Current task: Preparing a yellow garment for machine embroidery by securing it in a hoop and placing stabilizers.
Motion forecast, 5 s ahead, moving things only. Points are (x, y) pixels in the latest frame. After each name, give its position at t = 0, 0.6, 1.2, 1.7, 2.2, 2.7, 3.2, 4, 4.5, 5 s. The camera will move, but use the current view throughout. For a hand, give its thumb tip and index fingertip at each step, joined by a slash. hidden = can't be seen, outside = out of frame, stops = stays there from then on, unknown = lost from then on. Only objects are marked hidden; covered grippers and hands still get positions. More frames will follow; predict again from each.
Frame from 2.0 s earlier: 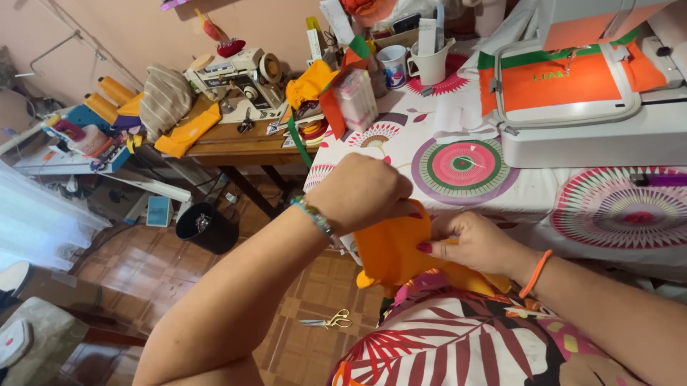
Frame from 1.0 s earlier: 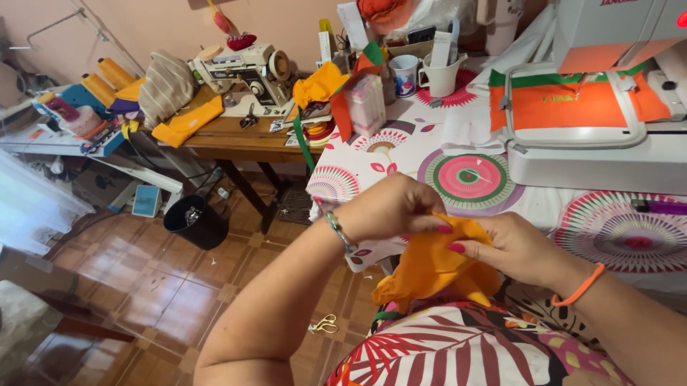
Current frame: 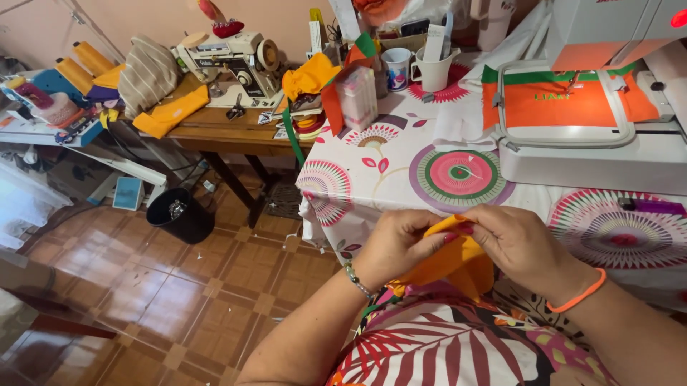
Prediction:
yellow garment: (451, 261) (473, 249) (507, 241) (514, 251) (486, 237) (456, 243) (435, 194) (514, 247) (524, 230) (505, 254)
left hand: (450, 237)/(458, 231) (439, 267)/(436, 271) (418, 283)/(412, 272) (445, 274)/(440, 267) (397, 226)/(401, 221) (372, 229)/(371, 232) (369, 157)/(364, 164) (475, 230)/(457, 254) (437, 256)/(449, 265) (426, 252)/(425, 253)
right hand: (469, 229)/(457, 216) (495, 212)/(492, 200) (596, 166)/(593, 158) (585, 185)/(583, 200) (593, 194)/(595, 214) (538, 202)/(539, 214) (512, 141)/(512, 151) (488, 194)/(482, 185) (563, 152)/(563, 157) (542, 212)/(537, 201)

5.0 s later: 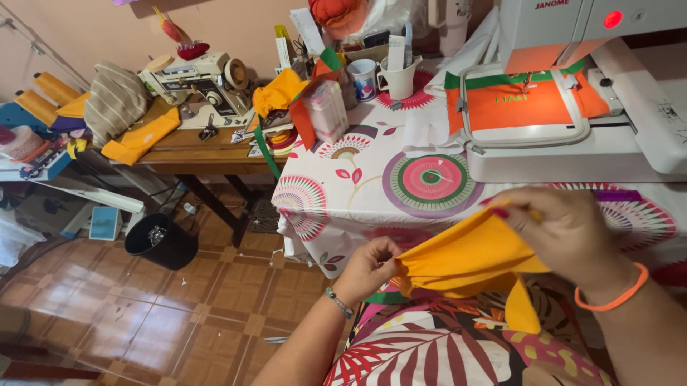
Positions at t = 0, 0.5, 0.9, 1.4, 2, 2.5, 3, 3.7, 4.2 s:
yellow garment: (472, 257) (451, 284) (450, 278) (450, 273) (458, 269) (463, 265) (471, 263) (461, 278) (463, 278)
left hand: (401, 260)/(399, 261) (436, 258)/(441, 244) (432, 246)/(443, 244) (421, 248)/(436, 245) (419, 256)/(431, 257) (414, 264)/(429, 262) (409, 269)/(424, 267) (452, 249)/(455, 246) (440, 259)/(448, 257)
right hand: (498, 215)/(494, 204) (442, 251)/(431, 238) (443, 246)/(437, 230) (451, 231)/(429, 224) (460, 225)/(454, 212) (476, 223)/(470, 205) (496, 213)/(492, 202) (463, 247)/(454, 233) (472, 250)/(467, 237)

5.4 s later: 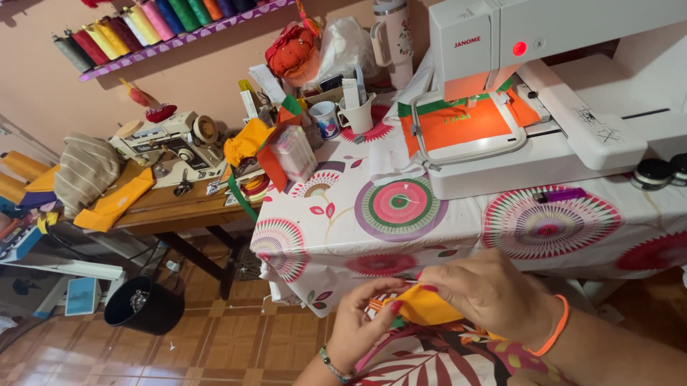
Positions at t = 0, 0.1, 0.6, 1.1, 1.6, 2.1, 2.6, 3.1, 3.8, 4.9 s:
yellow garment: (427, 307) (425, 310) (434, 311) (437, 296) (446, 284) (445, 285) (469, 289) (488, 291) (473, 292) (467, 302)
left hand: (398, 302)/(402, 286) (410, 297)/(412, 288) (417, 297)/(424, 295) (394, 298)/(400, 296) (382, 297)/(385, 298) (375, 280)/(388, 274) (403, 313)/(403, 295) (392, 310)/(392, 298) (384, 312)/(389, 301) (426, 305)/(431, 300)
right hand: (429, 288)/(421, 277) (428, 290)/(418, 282) (431, 293)/(423, 283) (447, 269)/(438, 257) (467, 244)/(459, 236) (469, 250)/(462, 243) (535, 254)/(529, 242) (582, 248)/(562, 238) (560, 244)/(557, 242) (536, 250)/(527, 253)

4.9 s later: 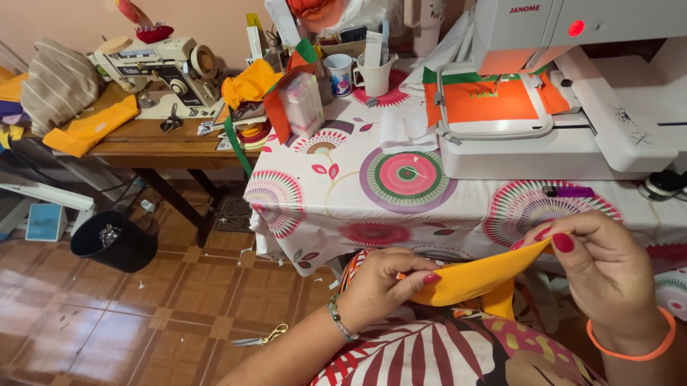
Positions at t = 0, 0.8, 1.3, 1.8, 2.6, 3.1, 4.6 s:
yellow garment: (478, 279) (483, 291) (507, 285) (459, 253) (384, 146) (390, 157) (388, 154)
gray embroidery hoop: (492, 101) (492, 101) (492, 101) (492, 101) (492, 101) (492, 101) (499, 124)
left hand: (434, 276)/(439, 273) (453, 276)/(443, 284) (508, 288)/(480, 280) (446, 223)/(436, 239) (366, 101)/(354, 110) (371, 115)/(362, 126) (371, 121)/(361, 135)
right hand: (562, 237)/(549, 240) (547, 248)/(533, 251) (542, 256)/(524, 258) (505, 227)/(490, 215) (561, 88)/(598, 23) (552, 121)/(550, 96) (590, 112)/(569, 88)

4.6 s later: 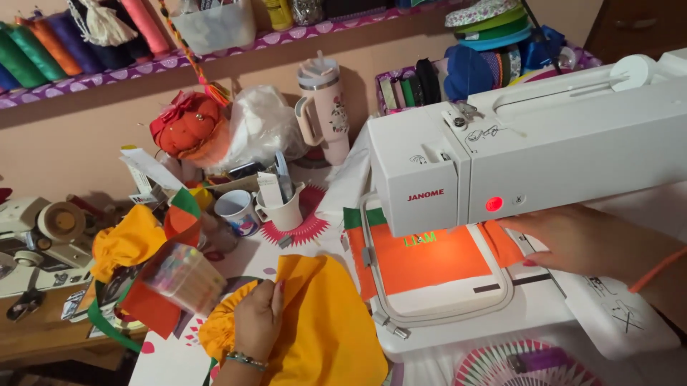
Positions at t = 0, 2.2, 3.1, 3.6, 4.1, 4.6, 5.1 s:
yellow garment: (311, 322) outside outside outside outside outside outside
gray embroidery hoop: (435, 255) (369, 288) (346, 314) (343, 306) (306, 357) (258, 354) (274, 337)
orange and green fabric embroidered LIAM: (427, 246) (368, 276) (348, 299) (346, 294) (312, 337) (264, 342) (277, 326)
small gray hoop clip: (368, 256) (306, 287) (283, 308) (280, 304) (235, 359) (200, 359) (221, 341)
small gray hoop clip: hidden (421, 254) (402, 281) (402, 275) (382, 299) (320, 312) (320, 310)
left hand: (281, 285)/(272, 306) (320, 328)/(340, 322) (288, 359)/(304, 362) (286, 361)/(302, 364) outside outside outside

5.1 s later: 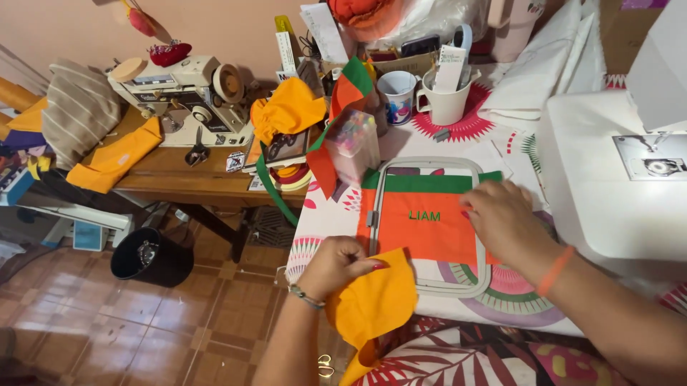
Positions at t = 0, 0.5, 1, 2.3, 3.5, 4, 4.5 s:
yellow garment: (374, 303) (373, 296) (379, 287) (357, 275) (374, 332) (394, 336) (399, 330)
left hand: (381, 267)/(360, 270) (379, 261)/(362, 268) (367, 230)/(355, 236) (337, 220)/(328, 244) (368, 300)/(358, 317) (395, 297)/(412, 310) (388, 295)/(409, 310)
right hand: (472, 214)/(466, 204) (451, 196)/(453, 197) (481, 224)/(487, 223) (490, 222)/(509, 224) unknown

